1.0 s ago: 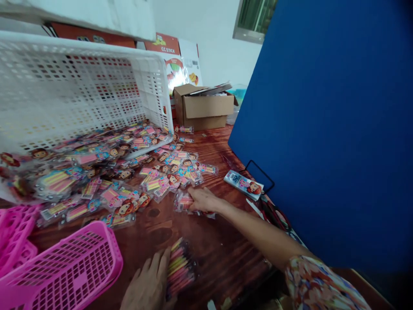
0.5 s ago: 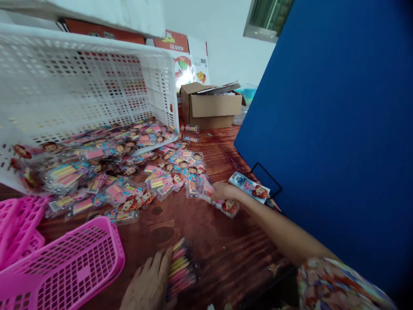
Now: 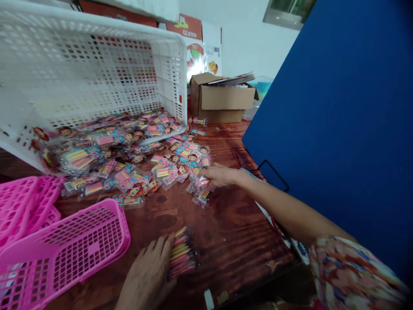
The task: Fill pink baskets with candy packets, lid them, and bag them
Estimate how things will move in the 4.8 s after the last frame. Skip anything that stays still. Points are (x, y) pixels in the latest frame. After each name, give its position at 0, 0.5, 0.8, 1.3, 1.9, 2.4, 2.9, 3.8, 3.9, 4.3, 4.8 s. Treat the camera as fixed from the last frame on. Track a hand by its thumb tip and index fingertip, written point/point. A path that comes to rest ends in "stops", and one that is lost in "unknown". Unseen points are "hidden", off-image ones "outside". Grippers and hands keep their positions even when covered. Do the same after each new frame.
stack of candy packets: (181, 252) (181, 252) (181, 252) (181, 252) (181, 230) (185, 236) (189, 233) (193, 221) (192, 221) (188, 222) (191, 215)
small bunch of candy packets: (203, 191) (204, 189) (205, 199) (207, 198) (194, 221) hidden hidden hidden hidden hidden hidden
left hand: (163, 269)/(174, 238) (163, 270)/(174, 237) (164, 270)/(175, 237) (170, 270)/(175, 235) (183, 232)/(162, 215) (184, 231)/(167, 216) (181, 236)/(191, 223) (180, 236)/(190, 225) (182, 249)/(184, 231) outside (12, 298)/outside
right hand: (210, 185)/(200, 179) (209, 179)/(205, 175) (215, 194)/(203, 190) (214, 201)/(207, 192) (188, 230)/(199, 216) (191, 233)/(195, 226) (183, 245)/(196, 210) (193, 245)/(199, 202) (197, 239)/(201, 204) (198, 245)/(196, 204) (196, 230)/(197, 200)

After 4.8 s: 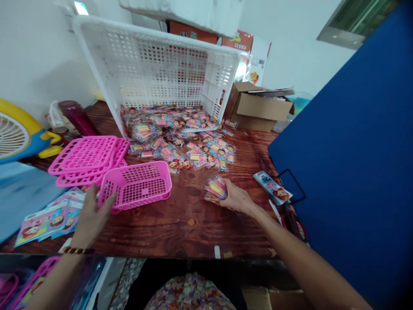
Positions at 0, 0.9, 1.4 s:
stack of candy packets: (216, 189) (145, 197) (146, 196)
pink plastic basket: (136, 185) (156, 195) (154, 195)
left hand: (118, 193)/(101, 182) (117, 198)/(120, 186) (128, 197)/(131, 194)
right hand: (218, 202)/(222, 182) (148, 212)/(148, 186) (157, 203)/(151, 191)

